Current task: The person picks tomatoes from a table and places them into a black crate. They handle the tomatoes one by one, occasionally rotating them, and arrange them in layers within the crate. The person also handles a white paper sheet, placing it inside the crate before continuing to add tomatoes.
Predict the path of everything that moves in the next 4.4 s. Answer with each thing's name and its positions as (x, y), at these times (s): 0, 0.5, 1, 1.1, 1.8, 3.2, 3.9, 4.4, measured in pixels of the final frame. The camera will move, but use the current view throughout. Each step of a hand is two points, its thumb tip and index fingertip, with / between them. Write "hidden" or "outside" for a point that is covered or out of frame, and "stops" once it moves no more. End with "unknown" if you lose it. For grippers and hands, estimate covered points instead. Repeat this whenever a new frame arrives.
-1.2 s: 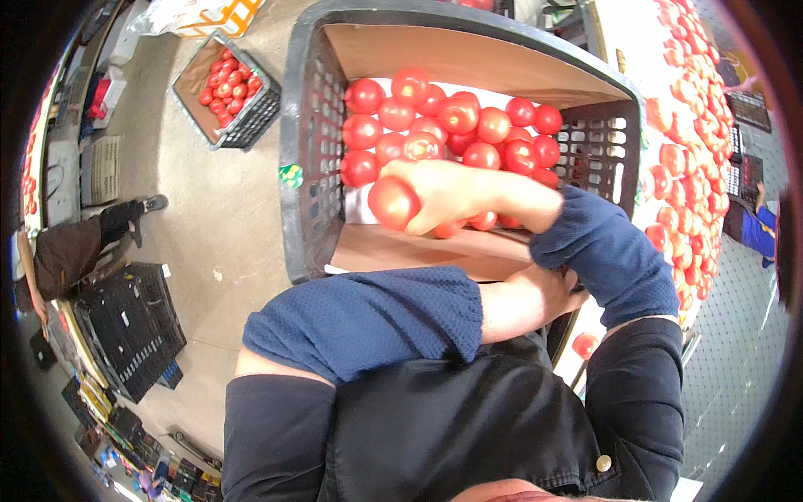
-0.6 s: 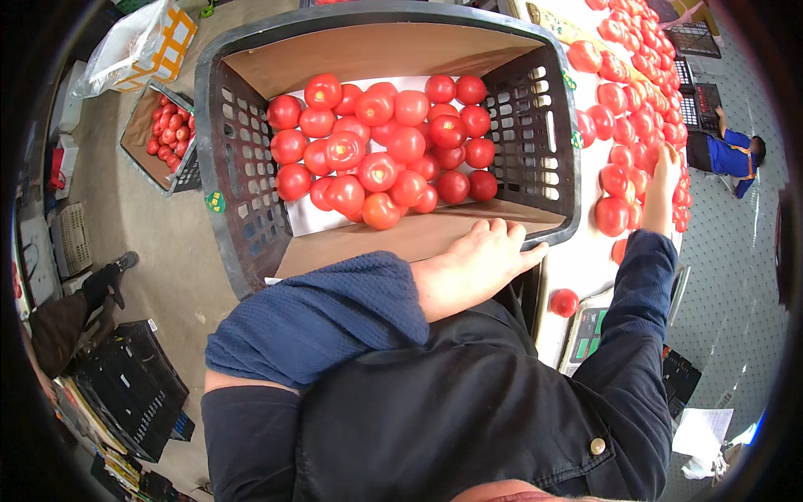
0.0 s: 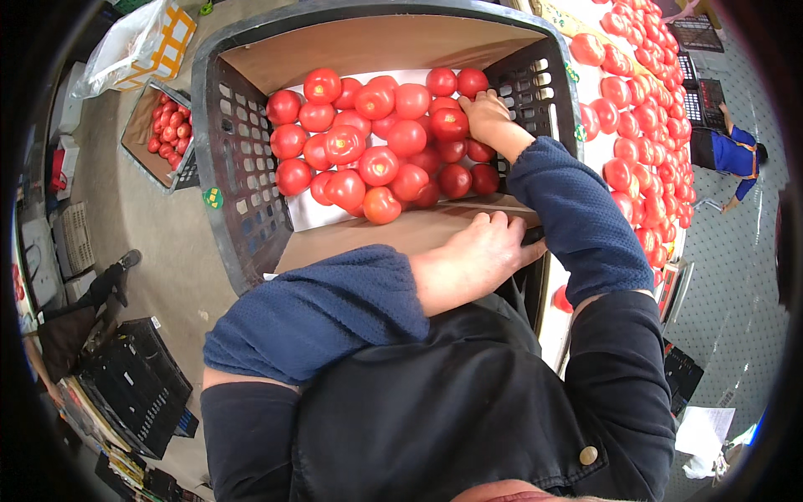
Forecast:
red tomato: (474, 115) (497, 89) hidden hidden hidden hidden hidden hidden
red tomato: (481, 149) (481, 149) (481, 149) (481, 149) (473, 121) (458, 155) (456, 152) (456, 148)
left hand: (508, 256)/(541, 238) (511, 255)/(541, 239) (511, 249)/(541, 232) (511, 253)/(541, 237) (515, 251)/(544, 234) (513, 253)/(530, 232) (344, 198)/(325, 168) (272, 201)/(208, 180)
right hand: (469, 115)/(466, 105) (492, 99)/(493, 70) (553, 108)/(554, 92) (511, 126)/(511, 112) (468, 132)/(475, 113) (443, 133)/(433, 124) (427, 124)/(417, 116) (424, 120)/(415, 114)

